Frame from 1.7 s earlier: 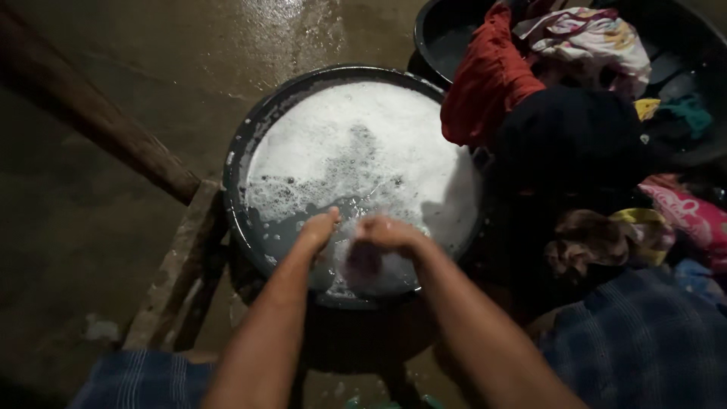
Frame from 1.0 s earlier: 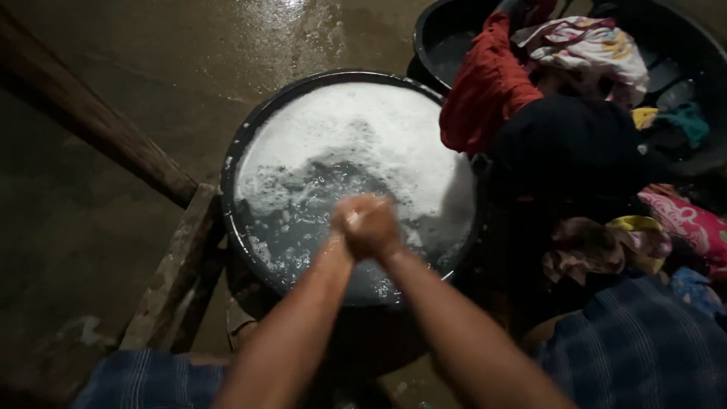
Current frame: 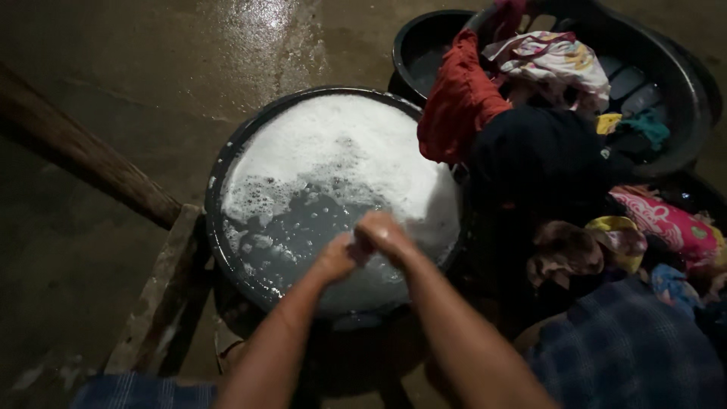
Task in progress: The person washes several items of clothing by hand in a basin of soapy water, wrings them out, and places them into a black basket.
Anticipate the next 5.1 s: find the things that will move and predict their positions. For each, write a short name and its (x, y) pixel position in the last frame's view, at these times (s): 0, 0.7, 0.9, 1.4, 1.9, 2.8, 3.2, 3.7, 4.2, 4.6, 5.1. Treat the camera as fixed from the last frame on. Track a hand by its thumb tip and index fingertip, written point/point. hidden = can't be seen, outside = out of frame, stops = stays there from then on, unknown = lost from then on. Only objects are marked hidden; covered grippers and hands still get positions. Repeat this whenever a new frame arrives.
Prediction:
small lilac cloth: (361, 241) (378, 202) (369, 206) (384, 219) (398, 220) hidden hidden hidden hidden hidden hidden
orange-red garment: (458, 105) (458, 105) (458, 105) (458, 105) (458, 105) (458, 105) (458, 105) (458, 105) (458, 105) (458, 105) (463, 86)
black garment: (536, 153) (536, 153) (536, 153) (536, 153) (536, 153) (536, 153) (536, 153) (536, 153) (513, 171) (526, 126) (599, 63)
left hand: (367, 265)/(369, 243) (371, 186)/(350, 166) (358, 190)/(349, 173) (389, 220)/(388, 217) (398, 231)/(394, 210) (563, 254)/(568, 225) (487, 186)/(486, 168) (416, 180)/(443, 190) (411, 199)/(408, 193) (419, 178)/(412, 167) (463, 126)/(437, 87)
right hand: (358, 228)/(360, 231) (387, 189)/(357, 185) (373, 193)/(368, 177) (387, 198)/(381, 186) (410, 197)/(399, 207) (528, 234)/(538, 217) (428, 211)/(415, 208) (394, 231)/(390, 226) (510, 200)/(509, 123) (535, 126)/(540, 95) (643, 37)/(655, 4)

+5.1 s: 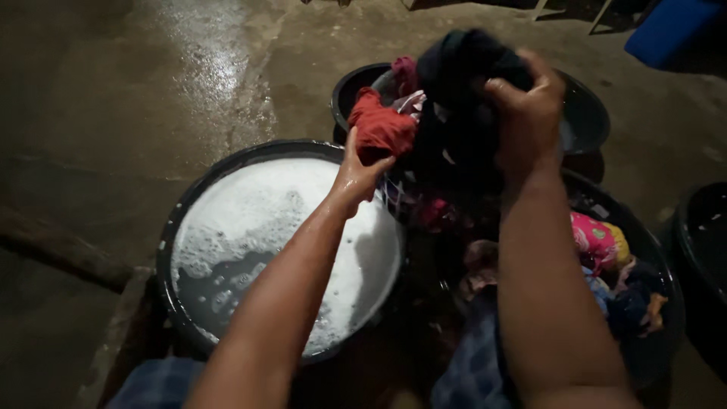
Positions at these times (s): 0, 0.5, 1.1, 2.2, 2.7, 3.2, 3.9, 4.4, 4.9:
orange-red garment: (381, 125) (275, 99) (261, 269) (284, 236) stops
black garment: (460, 102) (379, 92) (329, 263) stops
white floral garment: (409, 106) (409, 106) (409, 106) (445, 113) (331, 113) (371, 214) stops
bunch of teal, yellow and dark clothes: (524, 162) (524, 162) (524, 162) (524, 162) (524, 162) (507, 174) (451, 160) (459, 69) (316, 194)
left hand: (387, 159)/(362, 126) (254, 114)/(257, 81) (283, 216)/(265, 198) (409, 128)/(383, 112) (291, 120)/(311, 111) (409, 162)/(402, 133) (450, 197)/(435, 137) (443, 121)/(437, 31) (292, 210)/(286, 181)
right hand: (490, 82)/(494, 58) (427, 74)/(439, 41) (340, 151)/(342, 137) (444, 136)/(447, 119) (371, 151)/(368, 117) (472, 217)/(465, 177) (449, 167)/(453, 151) (443, 70)/(463, 48) (331, 166)/(331, 143)

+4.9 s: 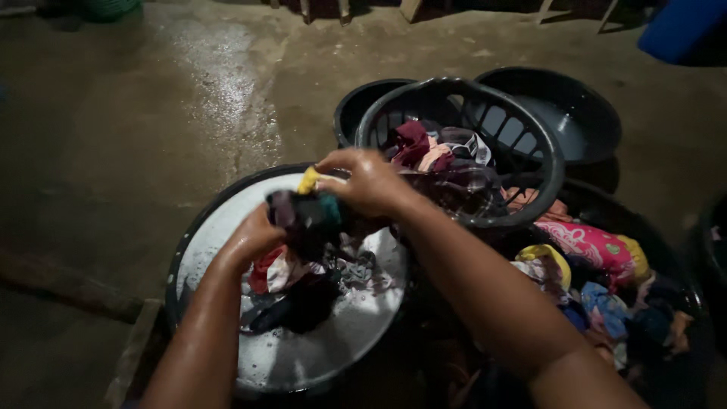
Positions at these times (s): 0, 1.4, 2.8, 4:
bunch of teal, yellow and dark clothes: (309, 210) (332, 198) stops
bunch of plaid and maroon clothes: (437, 165) (411, 166) (248, 272) (248, 272)
bunch of bright red and navy clothes: hidden hidden (430, 200) (292, 146)
left hand: (289, 228)/(283, 198) (367, 151)/(369, 144) (409, 205)/(399, 179) (263, 151)/(269, 140)
right hand: (322, 181)/(322, 157) (425, 157)/(424, 131) (435, 215)/(418, 184) (314, 179)/(327, 143)

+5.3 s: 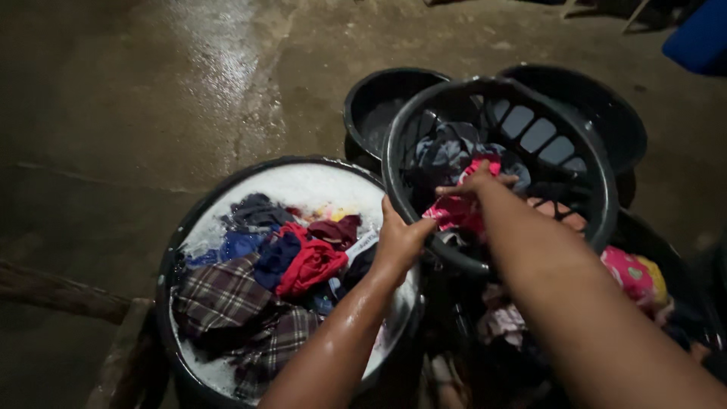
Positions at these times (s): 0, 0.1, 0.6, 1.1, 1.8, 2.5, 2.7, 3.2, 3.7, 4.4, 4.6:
black plastic laundry basket: (500, 178) (503, 182) (509, 193) (499, 206) (534, 248) stops
hot pink patterned garment: (460, 202) (460, 205) (464, 219) (479, 189) (307, 227) (325, 277) (327, 275) (235, 267) stops
gray-blue garment: (449, 153) (449, 153) (456, 166) (526, 84) (236, 175) (387, 213) (392, 200) (288, 111) (322, 234) (246, 202) (259, 271)
left hand: (432, 220)/(406, 194) (433, 225)/(410, 197) (440, 241)/(401, 205) (429, 227)/(376, 188) (286, 187)/(331, 159) (295, 252)/(315, 262) (324, 259)/(301, 245) (316, 221)/(310, 195) (283, 264)/(261, 252) (340, 229)/(350, 228) (394, 224)/(389, 227)
right hand: (441, 198)/(491, 159) (440, 196)/(492, 160) (472, 192)/(483, 178) (533, 103)/(523, 102) (301, 211)/(289, 136) (425, 229)/(416, 188) (433, 189)/(429, 175) (291, 144)/(293, 87) (441, 217)/(418, 179) (364, 186)/(351, 136) (426, 209)/(426, 186)

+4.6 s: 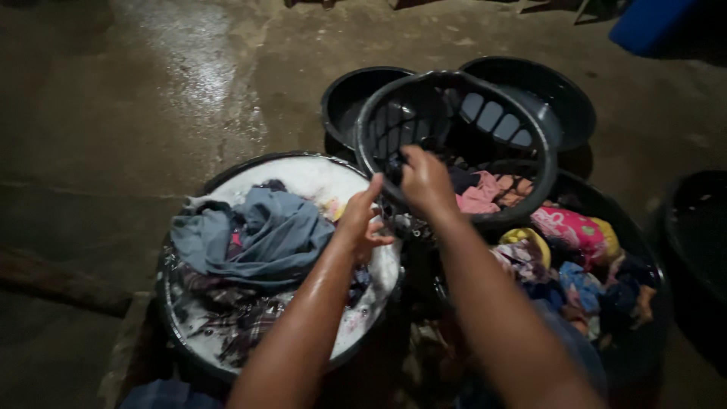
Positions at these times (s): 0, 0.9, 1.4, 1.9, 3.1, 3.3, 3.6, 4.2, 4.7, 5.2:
black plastic laundry basket: (456, 150) (470, 181) (461, 184) (453, 184) (448, 184) (452, 183) (456, 183) (454, 181) (452, 171) (442, 170)
bunch of salmon pink and dark clothes: (477, 193) (452, 210) (448, 210) (438, 175) (322, 254) stops
dark brown plaid garment: hidden (445, 160) (445, 160) (445, 160) (445, 160) (440, 181) (456, 193) (418, 162) (292, 128) (246, 208)
left hand: (376, 181)/(372, 191) (392, 236)/(371, 210) (386, 253)/(371, 218) (390, 247)/(382, 221) (390, 242)/(392, 233) (389, 243)/(391, 247) (384, 248)/(389, 240) (381, 250)/(386, 238) (390, 229)/(390, 217) (385, 233)/(367, 219)
right hand: (402, 166)/(400, 147) (414, 249)/(427, 200) (435, 215)/(434, 202) (460, 159)/(465, 156) (380, 149)/(375, 148) (440, 183)/(473, 160) (435, 219)/(461, 208) (425, 169)/(424, 175) (287, 154)/(297, 135) (409, 204)/(429, 178)

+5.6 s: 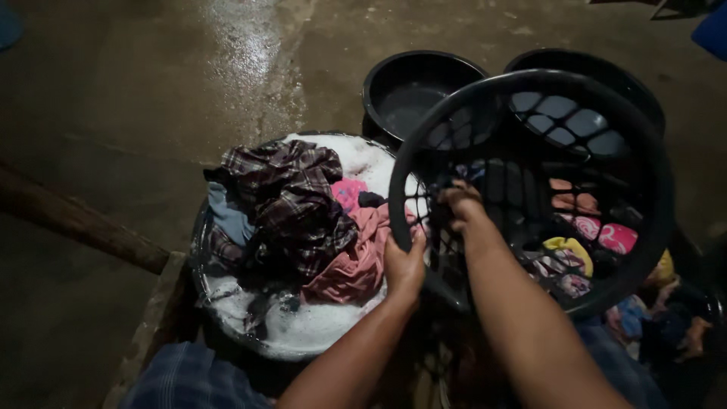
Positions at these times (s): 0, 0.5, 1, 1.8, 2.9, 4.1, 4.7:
black plastic laundry basket: (529, 195) (536, 183) (454, 146) (427, 120) (479, 166) (408, 82) (426, 107)
small black cloth: (445, 199) (388, 98) hidden hidden hidden hidden hidden
small blue patterned cloth: hidden hidden (386, 156) (380, 128) (397, 171) (378, 291) (380, 297)
pale floral cloth: hidden hidden (515, 287) (524, 288) (539, 286) stops
left hand: (424, 232)/(411, 227) (434, 235)/(417, 212) (373, 194)/(358, 171) (354, 166)/(334, 132) (382, 197)/(380, 169) (333, 93)/(339, 65) (349, 130)/(344, 108)
right hand: (443, 195)/(450, 186) (411, 94)/(411, 49) (640, 145)/(611, 160) (498, 273)/(497, 278) (406, 186)/(410, 183) (369, 299)/(375, 295) (487, 250)/(480, 255)

